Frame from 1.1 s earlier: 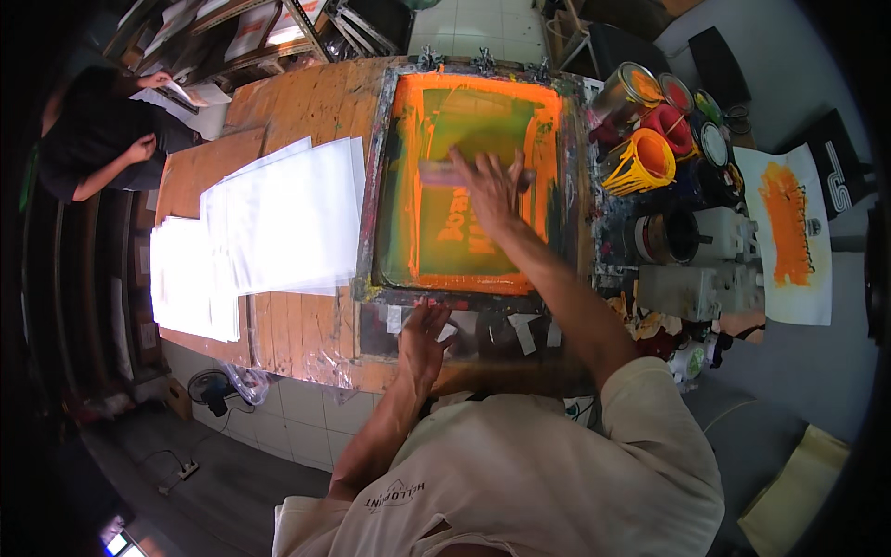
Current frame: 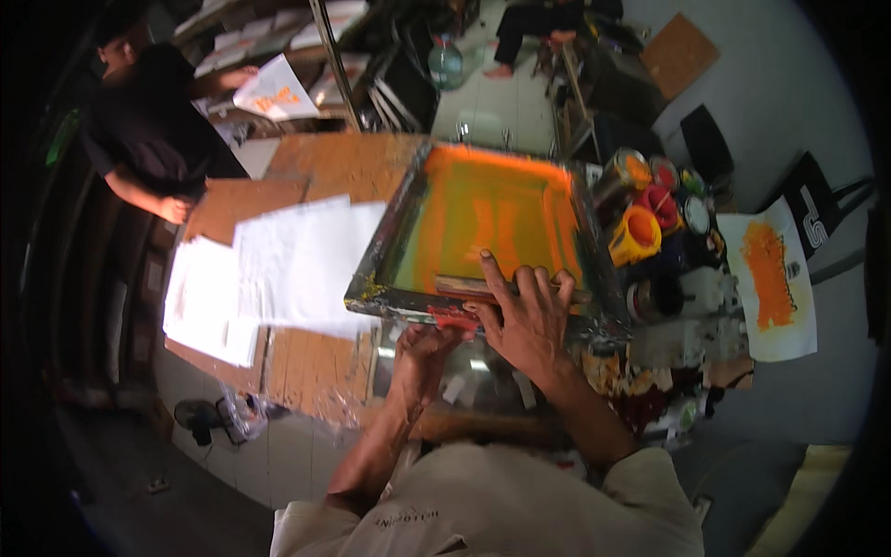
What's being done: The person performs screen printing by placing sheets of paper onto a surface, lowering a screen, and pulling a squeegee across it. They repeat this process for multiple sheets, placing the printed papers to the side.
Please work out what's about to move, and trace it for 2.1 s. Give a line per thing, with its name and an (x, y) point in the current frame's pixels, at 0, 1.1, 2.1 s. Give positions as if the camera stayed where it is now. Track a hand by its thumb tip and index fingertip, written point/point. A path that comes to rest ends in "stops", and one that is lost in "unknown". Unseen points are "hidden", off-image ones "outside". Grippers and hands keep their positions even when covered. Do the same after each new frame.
screen printing frame with orange ink: (484, 240) (472, 136) (458, 138)
white sheet with orange lettering: hidden (276, 279) (208, 184)
left hand: (443, 333)/(450, 319) (298, 266)/(296, 266) (371, 283)/(367, 280)
right hand: (482, 305)/(488, 252) (510, 83)/(526, 68) (511, 88)/(541, 110)

